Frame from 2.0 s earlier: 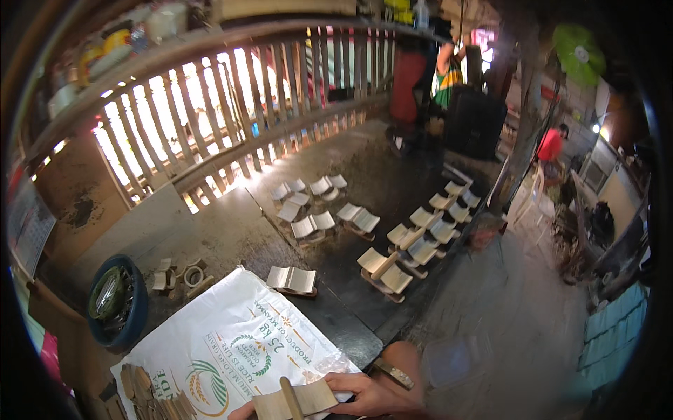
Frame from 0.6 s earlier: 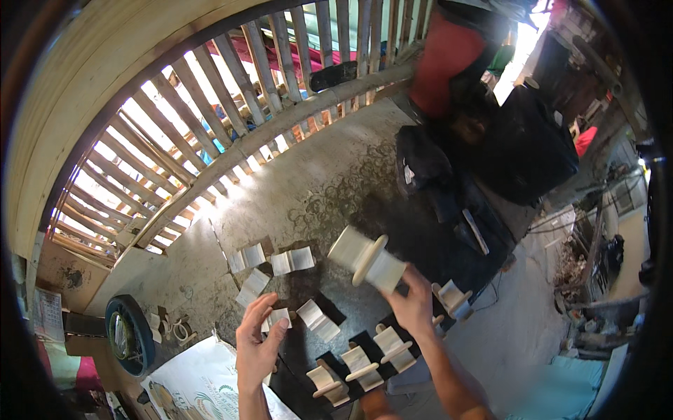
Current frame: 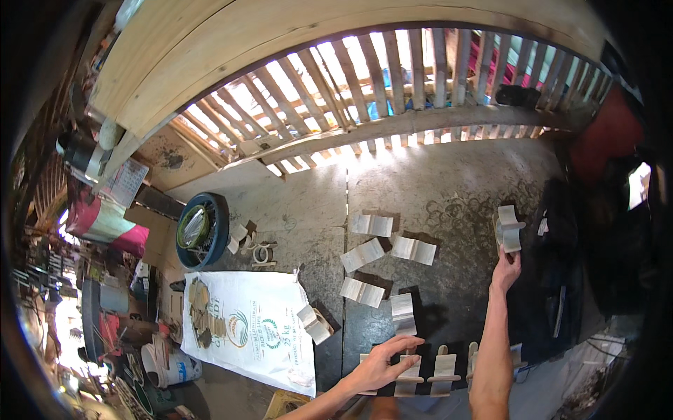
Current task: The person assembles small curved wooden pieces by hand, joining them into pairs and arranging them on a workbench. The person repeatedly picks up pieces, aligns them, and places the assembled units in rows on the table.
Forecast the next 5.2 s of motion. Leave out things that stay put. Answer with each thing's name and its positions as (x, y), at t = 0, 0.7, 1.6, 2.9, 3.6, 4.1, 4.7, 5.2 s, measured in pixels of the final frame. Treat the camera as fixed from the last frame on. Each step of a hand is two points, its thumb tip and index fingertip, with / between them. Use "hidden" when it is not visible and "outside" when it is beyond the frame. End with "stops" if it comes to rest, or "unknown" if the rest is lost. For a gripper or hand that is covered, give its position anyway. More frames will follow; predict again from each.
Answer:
left hand: (417, 360)/(423, 341) (407, 357)/(411, 341) (400, 381)/(403, 370) outside/(441, 417) outside outside outside outside
right hand: (503, 245)/(508, 244) (493, 244)/(501, 243) (446, 208)/(455, 194) outside (431, 406)/(439, 407) (421, 409)/(430, 409) (412, 407)/(421, 406) (420, 409)/(426, 408)

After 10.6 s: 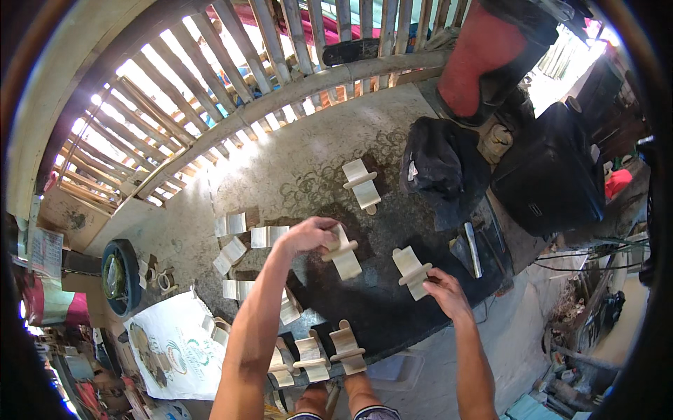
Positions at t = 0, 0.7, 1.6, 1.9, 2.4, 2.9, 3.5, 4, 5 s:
curved bamboo assembly with crossbar: (412, 273) (384, 240) stops
curved bamboo assembly with crossbar: (342, 251) (311, 200) stops
curved bamboo assembly with crossbar: (347, 352) (347, 352) (347, 352) (347, 352) (344, 322) (336, 259) stops
curved bamboo assembly with crossbar: (312, 360) (312, 360) (312, 360) (312, 360) (312, 360) (312, 360) (312, 360) (314, 358) (408, 323)
curved bamboo assembly with crossbar: (281, 366) (281, 366) (281, 366) (281, 366) (281, 366) (281, 366) (281, 366) (288, 359) (358, 332)
left hand: (336, 238)/(340, 226) (309, 189)/(310, 180) (288, 280)/(293, 268) (348, 330)/(348, 316) (347, 298)/(346, 289) (333, 238)/(328, 232) (250, 346)/(250, 334) (278, 350)/(286, 353) (351, 322)/(358, 323)
right hand: (424, 285)/(421, 275) (393, 253)/(391, 247) (413, 314)/(413, 307) (368, 376)/(367, 359) (353, 340)/(350, 331) (344, 276)/(341, 270) (363, 350)/(360, 333) (328, 362)/(330, 350) (412, 326)/(408, 317)

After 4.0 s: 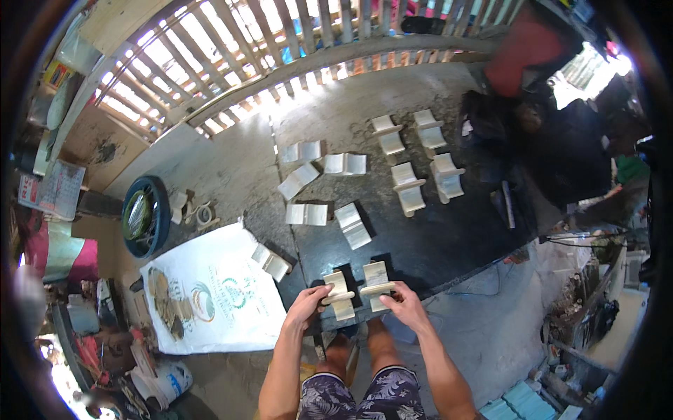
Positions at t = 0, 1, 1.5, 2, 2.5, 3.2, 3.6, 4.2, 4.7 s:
curved bamboo assembly with crossbar: (377, 287) (469, 248) (472, 241) stops
curved bamboo assembly with crossbar: (339, 296) (418, 263) (435, 254) (435, 253) (440, 249) stops
left hand: (328, 287)/(334, 292) (408, 255)/(412, 259) (423, 249)/(425, 253) (420, 248)/(421, 254) (375, 322)/(381, 321) (311, 370)/(311, 362) (296, 351)/(296, 348) (269, 277)/(261, 259) (294, 257)/(268, 238)
right hand: (381, 298)/(381, 287) (462, 262)/(458, 254) (463, 256)/(459, 248) (472, 256)/(469, 250) (478, 285)/(471, 290) (338, 335)/(339, 340) (334, 322)/(338, 326) (345, 331)/(344, 326) (357, 256)/(366, 249)

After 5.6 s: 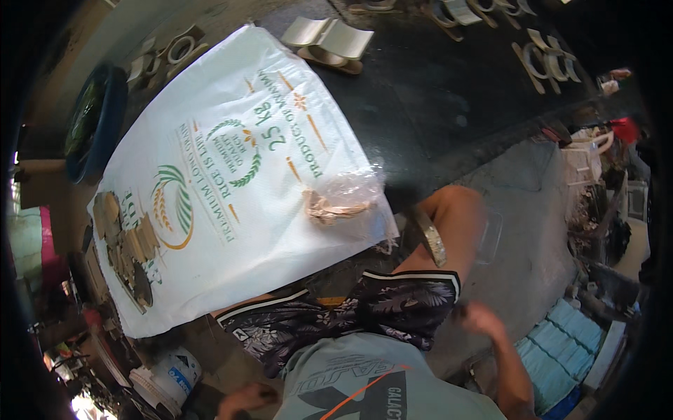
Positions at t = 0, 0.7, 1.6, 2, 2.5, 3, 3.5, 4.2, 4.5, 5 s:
left hand: (278, 396)/(277, 391) (309, 371)/(305, 366) (293, 323)/(288, 318) (278, 265)/(273, 259) (277, 205)/(271, 202) (274, 205)/(268, 202) (272, 205)/(266, 203) (280, 285)/(275, 281) (276, 332)/(270, 328) (262, 136)/(255, 116)
right hand: (459, 315)/(459, 310) (423, 373)/(426, 367) (419, 354)/(422, 347) (422, 325)/(425, 318) (427, 299)/(431, 293) (428, 294)/(431, 288) (430, 292)/(432, 286) (435, 295)/(436, 290) (448, 305)/(450, 299) (466, 80)/(469, 70)

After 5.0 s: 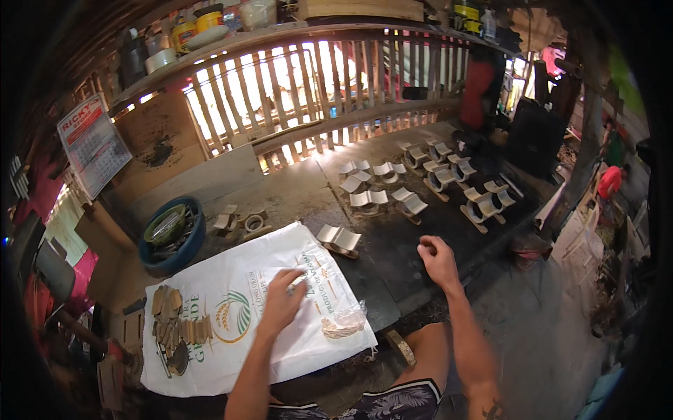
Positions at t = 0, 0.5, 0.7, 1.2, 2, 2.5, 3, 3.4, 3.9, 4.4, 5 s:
curved bamboo assembly without crossbar: (339, 238) (339, 239) (339, 240) (303, 245) (197, 279) (195, 282) (187, 282) stops
curved bamboo assembly without crossbar: (409, 202) (409, 203) (410, 203) (414, 200) (212, 268) (208, 271) stops
curved bamboo assembly without crossbar: (368, 199) (368, 199) (368, 199) (368, 199) (368, 199) (368, 199) (368, 199) (366, 204) (332, 213) (210, 300) (212, 298)
left hand: (303, 287)/(300, 276) (352, 258)/(322, 247) (353, 257)/(327, 249) (316, 267)/(297, 251) (209, 294)/(203, 283) (204, 302)/(201, 291) (272, 258)/(275, 251) (371, 222)/(365, 215) (346, 221)/(332, 216) (228, 310)/(219, 304) (223, 318)/(213, 308)
right hand: (421, 248)/(424, 241) (410, 220)/(421, 216) (411, 217)/(419, 215) (417, 215)/(425, 212) (228, 275)/(232, 271) (233, 278)/(237, 268) (379, 216)/(381, 214) (383, 216)/(378, 209) (355, 238)/(346, 225) (332, 306)/(328, 298) (360, 210)/(365, 206)

